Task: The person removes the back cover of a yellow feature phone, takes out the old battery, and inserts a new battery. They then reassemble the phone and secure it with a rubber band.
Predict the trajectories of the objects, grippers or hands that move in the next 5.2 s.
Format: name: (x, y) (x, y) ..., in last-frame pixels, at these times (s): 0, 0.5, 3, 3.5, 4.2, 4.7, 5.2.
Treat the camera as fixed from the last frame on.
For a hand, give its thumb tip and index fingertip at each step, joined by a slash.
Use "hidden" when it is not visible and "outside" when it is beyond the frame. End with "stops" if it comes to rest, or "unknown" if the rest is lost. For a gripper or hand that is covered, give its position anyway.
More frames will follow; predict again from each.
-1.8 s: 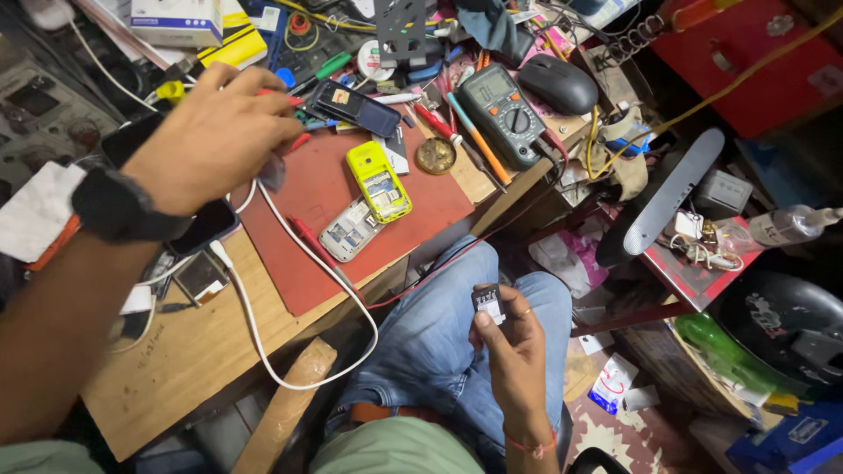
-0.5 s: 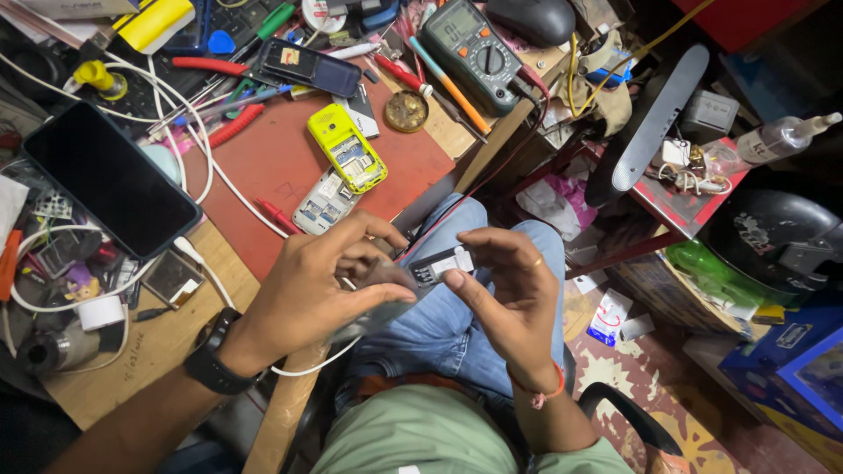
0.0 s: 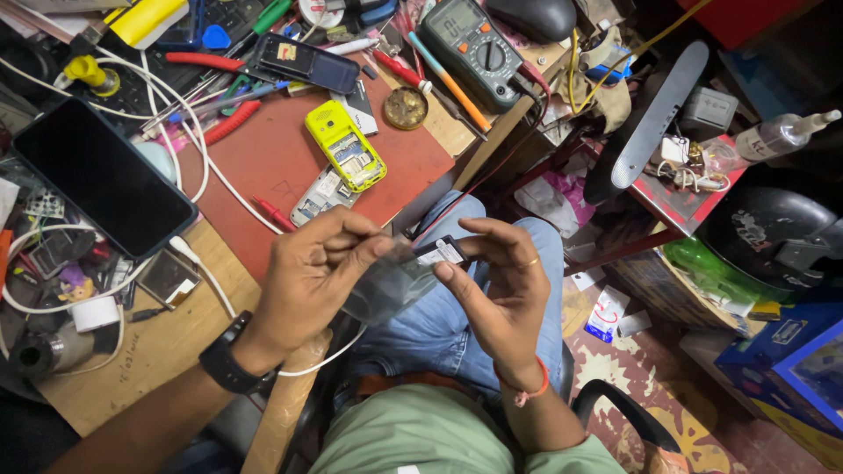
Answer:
grey translucent plastic pouch: (386, 287) (401, 276) hidden hidden hidden hidden hidden
red multimeter probe with lead: (274, 216) (274, 216) (274, 216) (274, 216) (274, 216) (274, 216) (297, 240)
left hand: (384, 248)/(388, 237) (375, 254)/(382, 245) outside outside outside (311, 256)/(288, 228) (308, 252)/(307, 236)
right hand: (442, 271)/(468, 228) (429, 284)/(457, 247) unknown

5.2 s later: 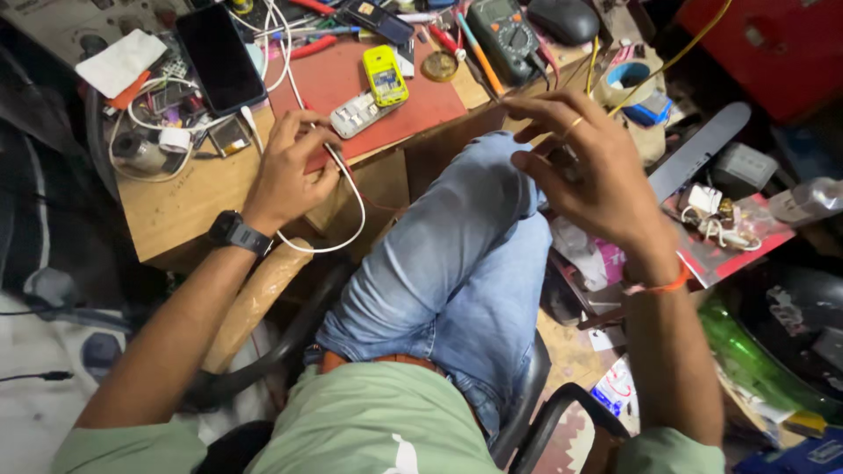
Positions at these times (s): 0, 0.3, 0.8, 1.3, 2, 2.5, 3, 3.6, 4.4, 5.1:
red multimeter probe with lead: (329, 147) (323, 126) (317, 121) (349, 129) (562, 127) (508, 198) hidden hidden hidden hidden
yellow feature phone: (385, 75) (385, 75) (385, 75) (385, 75) (385, 75) (385, 75) (382, 81) (326, 98) (313, 68) (289, 54)
black battery with label and orange sticker: (365, 11) (365, 11) (365, 11) (365, 11) (365, 11) (365, 11) (365, 11) (373, 17) (377, 15) outside
silver-white feature phone: (357, 115) (357, 115) (357, 115) (357, 115) (365, 125) (369, 139) (391, 136) stops
left hand: (334, 160)/(337, 144) (337, 170)/(342, 155) (346, 183)/(347, 171) (339, 157)/(343, 136) (367, 138)/(360, 100) (362, 152)/(352, 103) (362, 136)/(327, 74) (317, 108)/(344, 96) (304, 87)/(346, 62) (280, 75)/(312, 51)
right hand: (519, 163)/(508, 106) (514, 162)/(505, 119) (544, 165)/(548, 142) (454, 177)/(455, 147) (632, 108)/(641, 112) (535, 174)/(539, 152) (392, 111)/(409, 80) (399, 44)/(361, 7) (398, 48)/outside (398, 12)/outside

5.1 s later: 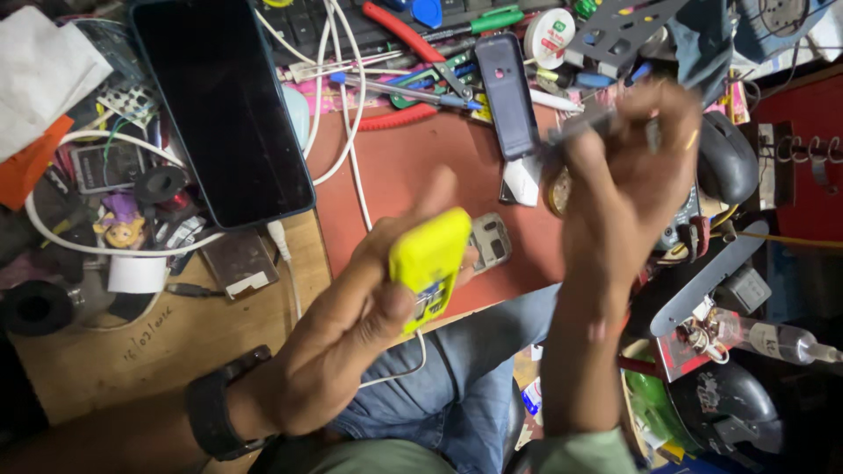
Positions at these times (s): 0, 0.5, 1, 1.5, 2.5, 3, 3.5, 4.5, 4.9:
yellow feature phone: (429, 267) (382, 243) (379, 247) (383, 253) (393, 272) (397, 270) (392, 275) (404, 328) (413, 342)
black battery with label and orange sticker: (580, 126) (473, 263) (468, 264) (465, 270) (461, 296) (466, 304) (461, 299) (455, 319) (466, 315)
left hand: (403, 296)/(434, 197) (336, 203)/(378, 168) (342, 219)/(353, 144) (345, 227)/(356, 146) (390, 250)/(430, 204) (435, 321)/(433, 218) (439, 337)/(428, 220) (451, 344)/(472, 298) (454, 350)/(477, 302)
right hand: (562, 132)/(605, 120) (492, 258)/(494, 224) (485, 259)/(483, 225) (484, 265)/(468, 232) (463, 315)/(481, 316) (461, 320)/(485, 324) (476, 310)/(485, 305) (468, 308)/(479, 298) (466, 305)/(476, 292)

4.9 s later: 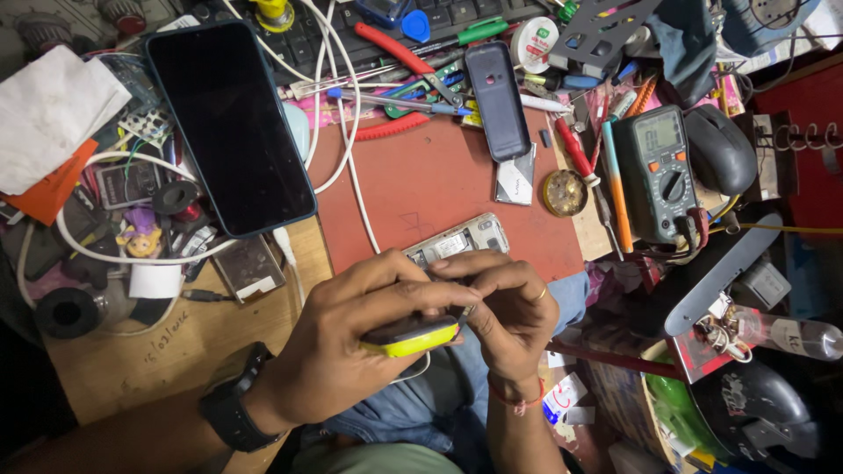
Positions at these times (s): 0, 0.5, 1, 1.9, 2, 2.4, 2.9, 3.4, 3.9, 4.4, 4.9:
yellow feature phone: (411, 336) (371, 264) (360, 262) (363, 263) (364, 264) (366, 264) (375, 268) (383, 269) (392, 284) stops
black battery with label and orange sticker: (466, 313) (453, 285) (447, 283) (448, 284) (447, 283) (449, 282) (460, 257) (446, 254) (457, 273) (385, 311) (385, 314)
left hand: (455, 347)/(473, 297) (443, 315)/(441, 259) (427, 305)/(402, 279) (429, 308)/(403, 283) (428, 305)/(408, 279) (430, 306)/(406, 282) (431, 287)/(423, 258) (358, 212)/(430, 238) (368, 229)/(451, 243) (367, 244)/(452, 245) (364, 236)/(449, 240)
right hand: (467, 304)/(476, 291) (484, 296)/(503, 274) (480, 297)/(510, 264) (472, 297)/(488, 282) (465, 298)/(477, 281) (463, 296)/(472, 276) (481, 255)/(485, 231) (462, 264)/(487, 234) (480, 272)/(478, 244) (413, 325)/(429, 296) (410, 327)/(421, 300)

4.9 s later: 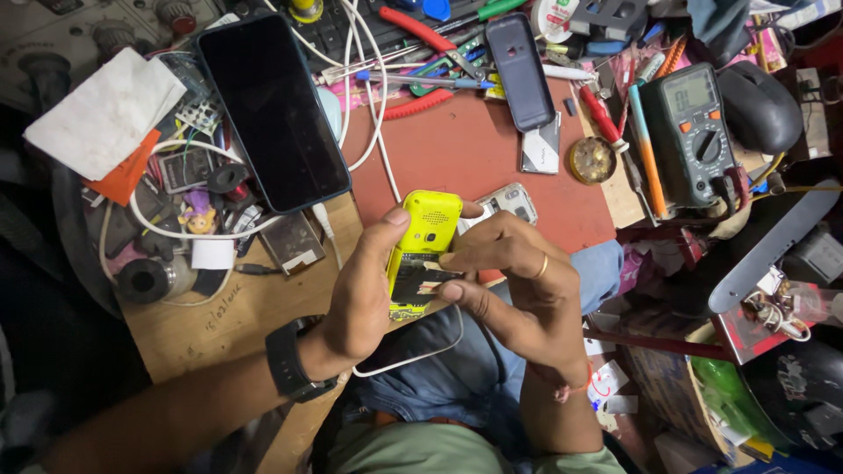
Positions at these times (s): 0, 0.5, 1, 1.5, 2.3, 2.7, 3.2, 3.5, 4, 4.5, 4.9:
yellow feature phone: (421, 255) (411, 249) (393, 224) (421, 202) (446, 191) (446, 216) (491, 234) (500, 257) (500, 279) (503, 279) (504, 243)
black battery with label and orange sticker: (419, 280) (406, 275) (397, 248) (429, 225) hidden hidden hidden hidden hidden hidden hidden
dark blue phone back cover: (519, 72) (519, 72) (519, 72) (518, 70) (436, 209) (446, 228) (489, 242) (504, 264) (494, 273) (497, 273) (498, 240)
left hand: (396, 208)/(477, 211) (385, 209)/(461, 213) (381, 197)/(405, 181) (416, 193)/(437, 162) (435, 221)/(456, 174) (455, 240)/(470, 191) (469, 268)/(483, 219) (469, 266)/(494, 225) (468, 313)/(517, 254) (464, 310)/(515, 262) (466, 272)/(518, 237)
right hand: (442, 292)/(452, 265) (429, 277)/(425, 244) (382, 303)/(409, 221) (507, 141)/(539, 106) (488, 253)/(489, 249) (501, 229)/(516, 195) (527, 235)/(535, 204) (520, 277)/(537, 241) (530, 254)/(521, 229) (521, 260)/(510, 240) (523, 231)/(512, 209)

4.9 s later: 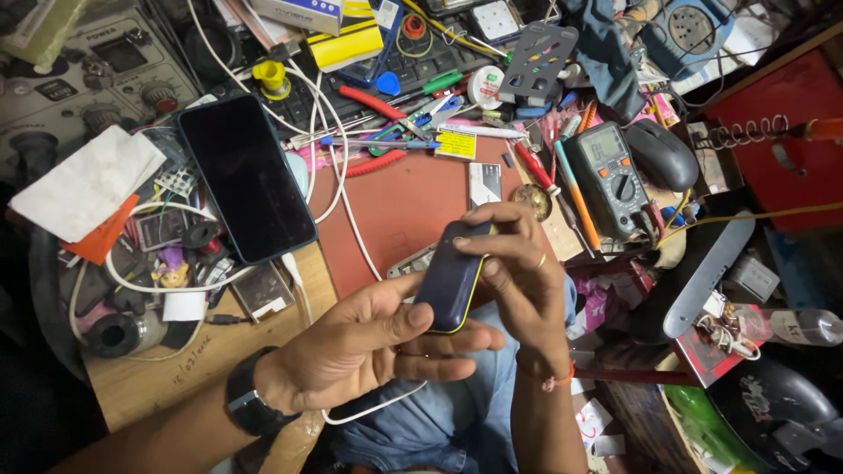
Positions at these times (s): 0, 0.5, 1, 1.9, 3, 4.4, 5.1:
yellow feature phone: (458, 279) (445, 302) (433, 299) (460, 301) (457, 305) (439, 49) (439, 49)
dark blue phone back cover: (450, 275) (441, 292) (428, 287) (451, 289) (455, 293) hidden hidden
silver-white feature phone: (414, 265) (414, 265) (414, 265) (414, 265) (414, 265) (440, 266) (449, 264)
white and black phone battery: (485, 184) (485, 184) (485, 184) (485, 184) (485, 184) (484, 188) (512, 256)
left hand: (423, 305)/(472, 273) (436, 348)/(433, 294) (433, 333)/(439, 297) (446, 342)/(442, 297) (428, 321)/(439, 292) (425, 308)/(416, 236) (432, 297)/(426, 246)
right hand: (475, 267)/(464, 249) (447, 302)/(438, 273) (452, 328)/(433, 282) (500, 328)/(471, 290) (468, 307)/(478, 287) (486, 204)/(486, 166) (526, 253)/(503, 235)

